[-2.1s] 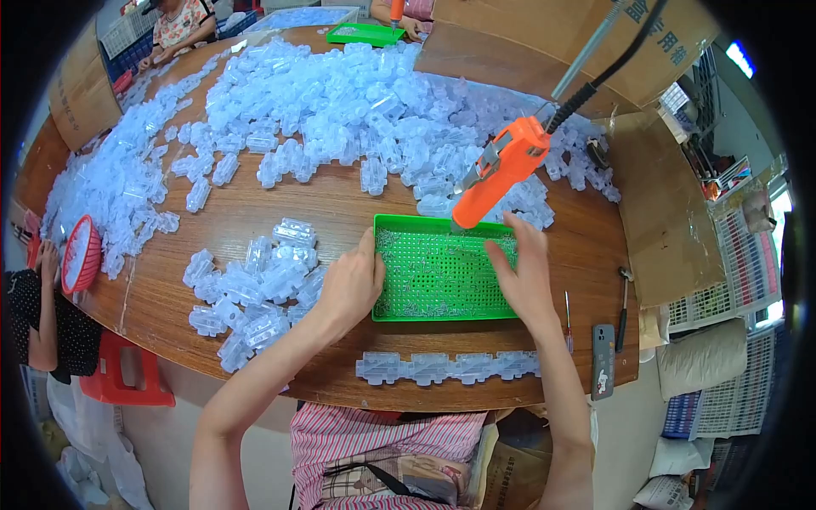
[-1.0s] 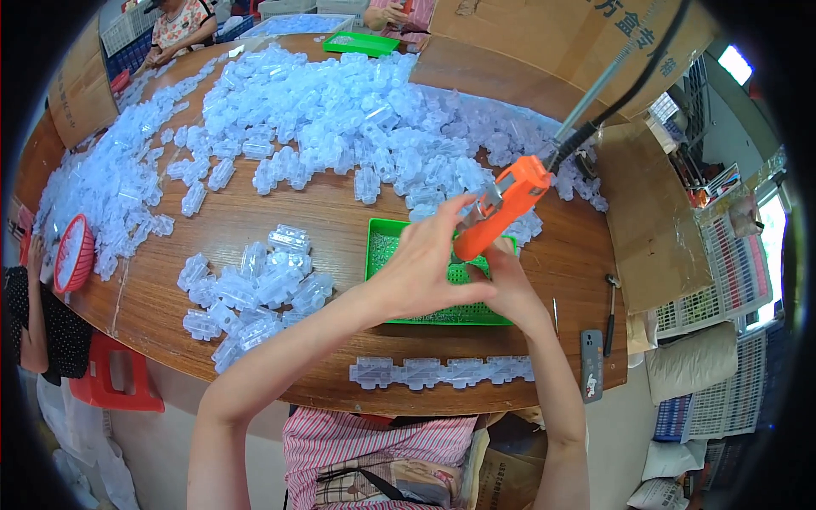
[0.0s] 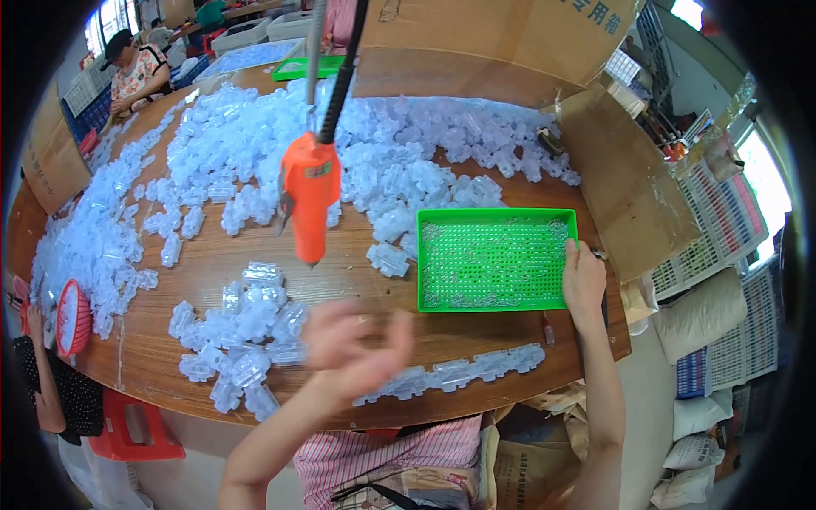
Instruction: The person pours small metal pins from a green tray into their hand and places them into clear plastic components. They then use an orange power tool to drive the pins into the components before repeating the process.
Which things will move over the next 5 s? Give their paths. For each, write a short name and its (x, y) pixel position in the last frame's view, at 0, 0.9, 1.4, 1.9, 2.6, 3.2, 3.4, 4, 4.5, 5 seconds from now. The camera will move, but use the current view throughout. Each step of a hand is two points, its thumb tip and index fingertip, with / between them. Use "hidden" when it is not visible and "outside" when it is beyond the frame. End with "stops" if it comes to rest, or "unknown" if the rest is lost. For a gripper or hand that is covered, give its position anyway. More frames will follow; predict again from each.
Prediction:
green perforated plastic tray: (496, 260) (594, 261) (595, 277) (590, 267) (582, 277) (516, 253) (457, 272) (420, 274) stops
handful of small metal pins: hidden hidden (521, 281) (518, 273) (484, 271) (386, 306) (358, 317) (396, 308) (414, 342) (443, 357)
left hand: (394, 315)/(384, 311) (486, 239)/(514, 236) (472, 252)/(506, 244) (467, 251)/(497, 241) (460, 247)/(478, 241) (372, 276)/(377, 273) (346, 281)/(350, 287) (386, 270)/(414, 267) (401, 302)/(440, 299) (432, 320)/(450, 328)
right hand: (571, 241)/(573, 256) (656, 264)/(659, 279) (650, 298)/(661, 290) (642, 283)/(654, 283) (635, 301)/(628, 304) (575, 271)/(568, 274) (529, 264)/(526, 269) (490, 272)/(500, 270) (429, 339)/(431, 327) (499, 342)/(497, 339)

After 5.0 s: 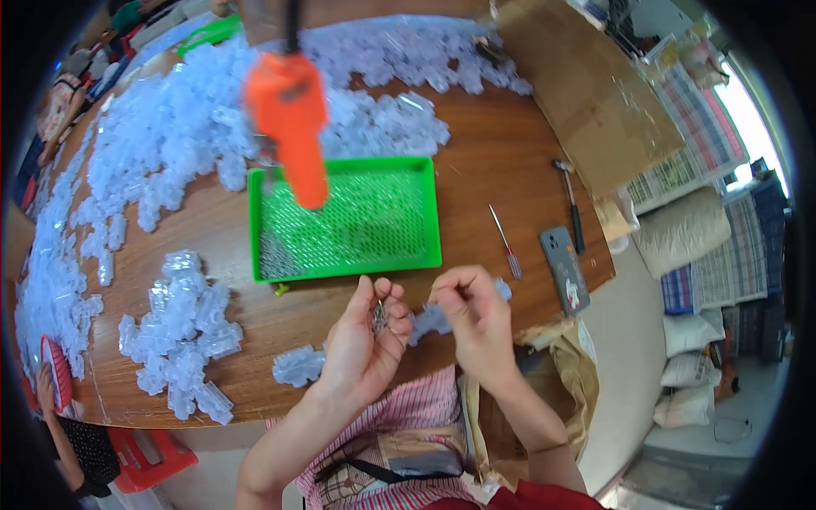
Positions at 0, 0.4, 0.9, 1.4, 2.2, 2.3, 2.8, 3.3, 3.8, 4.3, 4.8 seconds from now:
handful of small metal pins: (379, 316) (402, 322) (421, 345) (420, 344) (440, 339) (441, 339) (438, 343) (436, 348) (448, 346) (460, 344) (448, 340)
left hand: (357, 274)/(381, 280) (403, 286)/(418, 286) (428, 314)/(447, 308) (424, 315)/(444, 309) (430, 302)/(463, 306) (430, 303)/(462, 306) (438, 311)/(452, 323) (461, 333)/(468, 345) (468, 323)/(485, 331) (463, 309)/(478, 304) (425, 298)/(472, 297)
right hand: (441, 290)/(439, 285) (532, 287)/(534, 279) (511, 294)/(512, 285) (511, 295)/(511, 285) (457, 330)/(459, 321) (457, 330)/(461, 319) (464, 329)/(466, 315) (478, 346)/(480, 333) (498, 316)/(503, 306) (499, 317)/(501, 304) (499, 336)/(501, 322)

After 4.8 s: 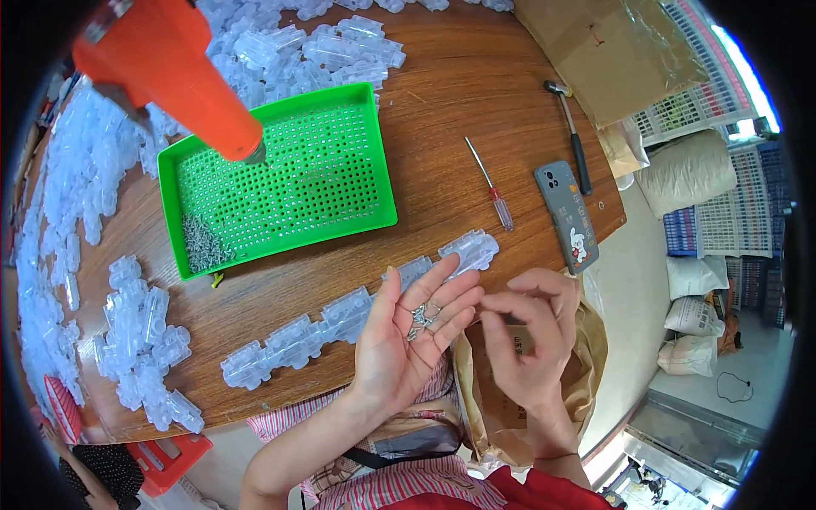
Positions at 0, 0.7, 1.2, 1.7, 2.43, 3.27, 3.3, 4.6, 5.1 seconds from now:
handful of small metal pins: (421, 320) (421, 344) (413, 350) (408, 350) (400, 340) (405, 349) (406, 347) (400, 351) (385, 362)
left hand: (386, 270)/(450, 261) (420, 305)/(448, 300) (407, 313)/(442, 306) (406, 313)/(440, 304) (364, 293)/(432, 275) (429, 322)/(447, 346) (428, 321)/(450, 349) (356, 300)/(437, 293) (375, 324)/(416, 316)
right hand: (486, 316)/(487, 301) (490, 278)/(494, 263) (469, 276)/(470, 263) (472, 280)/(470, 265) (434, 350)/(425, 331) (460, 332)/(459, 324) (463, 329)/(463, 320) (431, 344)/(422, 333) (444, 299)/(443, 290)

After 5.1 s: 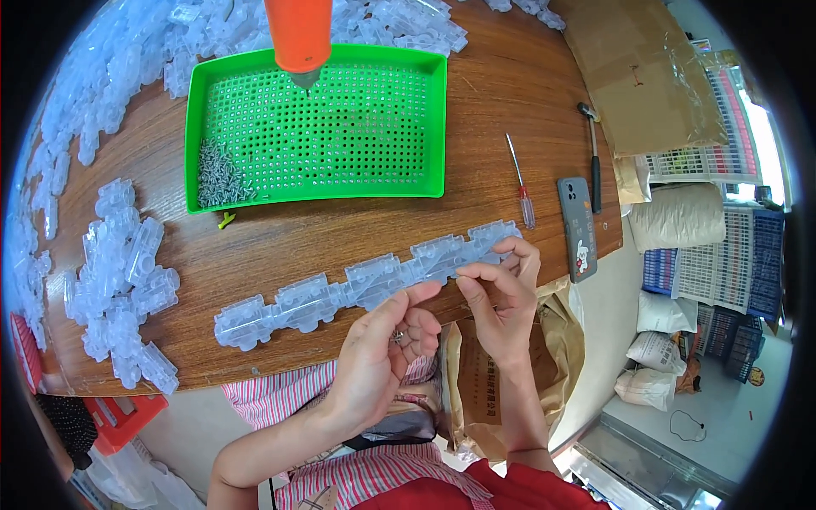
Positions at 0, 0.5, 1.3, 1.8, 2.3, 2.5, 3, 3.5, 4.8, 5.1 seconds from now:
handful of small metal pins: (399, 337) (398, 331) (410, 334) (417, 333) (401, 337) (395, 338) (378, 341) (390, 342) (376, 348) (380, 348)
left hand: (397, 295)/(435, 294) (394, 289)/(429, 280) (370, 274)/(448, 282) (410, 289)/(450, 293) (402, 311)/(435, 316) (386, 312)/(422, 316) (358, 286)/(423, 286) (351, 284)/(434, 283) (326, 291)/(418, 290) (339, 291)/(421, 287)
right hand: (460, 281)/(463, 272) (453, 279)/(460, 271) (435, 331)/(430, 320) (445, 330)/(445, 318) (446, 292)/(451, 280) (442, 281)/(443, 271) (451, 293)/(451, 278) (415, 337)/(414, 324) (396, 344)/(396, 330) (399, 339)/(399, 326)

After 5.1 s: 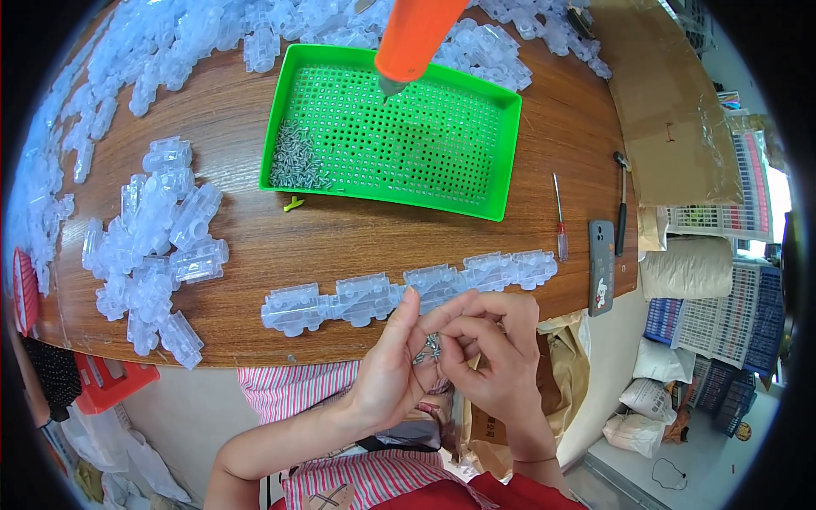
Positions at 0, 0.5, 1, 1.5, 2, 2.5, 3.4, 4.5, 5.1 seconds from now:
handful of small metal pins: (427, 349) (435, 340) (438, 344) (417, 334) (417, 349) (415, 353) (411, 360) hidden hidden
left hand: (402, 290)/(469, 299) (414, 286)/(473, 294) (427, 290)/(474, 291) (462, 321)/(470, 326) (440, 329)/(457, 345) (404, 311)/(437, 350) (372, 298)/(460, 308) (432, 326)/(450, 333) (419, 326)/(440, 340)
right hand: (444, 344)/(451, 330) (456, 338)/(462, 325) (463, 333)/(461, 328) (479, 330)/(484, 321) (465, 349)/(467, 341) (450, 310)/(456, 303) (429, 361)/(432, 341) (460, 348)/(453, 325) (443, 350)/(447, 335)

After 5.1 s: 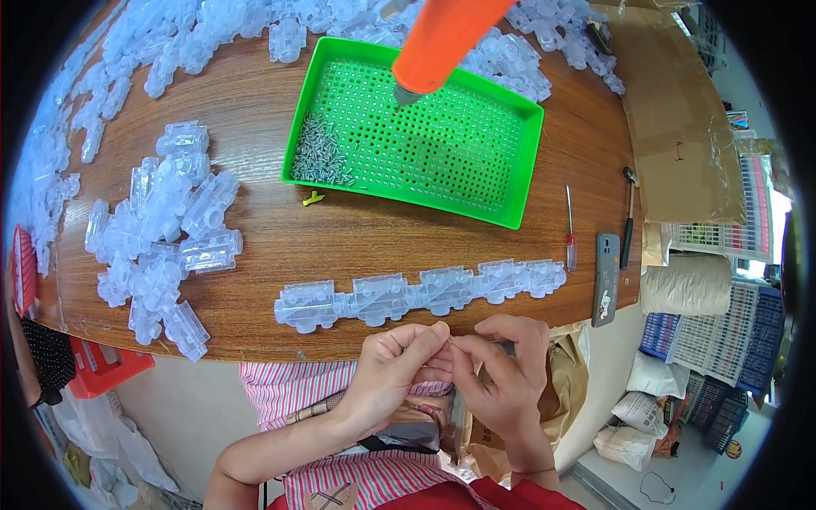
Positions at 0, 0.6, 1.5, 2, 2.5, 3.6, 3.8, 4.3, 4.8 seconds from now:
green perforated plastic tray: (413, 134) (413, 134) (413, 134) (413, 134) (413, 134) (592, 111) (597, 134) stops
orange electric screwdriver: (447, 38) (447, 38) (447, 38) (489, 16) outside (243, 15) (286, 9) (322, 0) outside
small bunch of clear plastic components: hidden hidden hidden hidden hidden (493, 118) (493, 118) (493, 118) (475, 135)
left hand: (434, 327)/(452, 342) (419, 316)/(442, 335) (360, 299)/(376, 352) (444, 95)/(379, 47) (398, 63)/(361, 53) (275, 101)/(239, 98) (309, 99)/(281, 82) (365, 97)/(280, 112) (385, 174)/(340, 197)
right hand: (455, 352)/(462, 337) (447, 332)/(454, 323) (476, 283)/(480, 267) (404, 118)/(415, 98) (463, 131)/(491, 124) (632, 164)/(615, 174) (625, 179)/(612, 183) (615, 169)/(612, 175) (498, 148)/(489, 139)

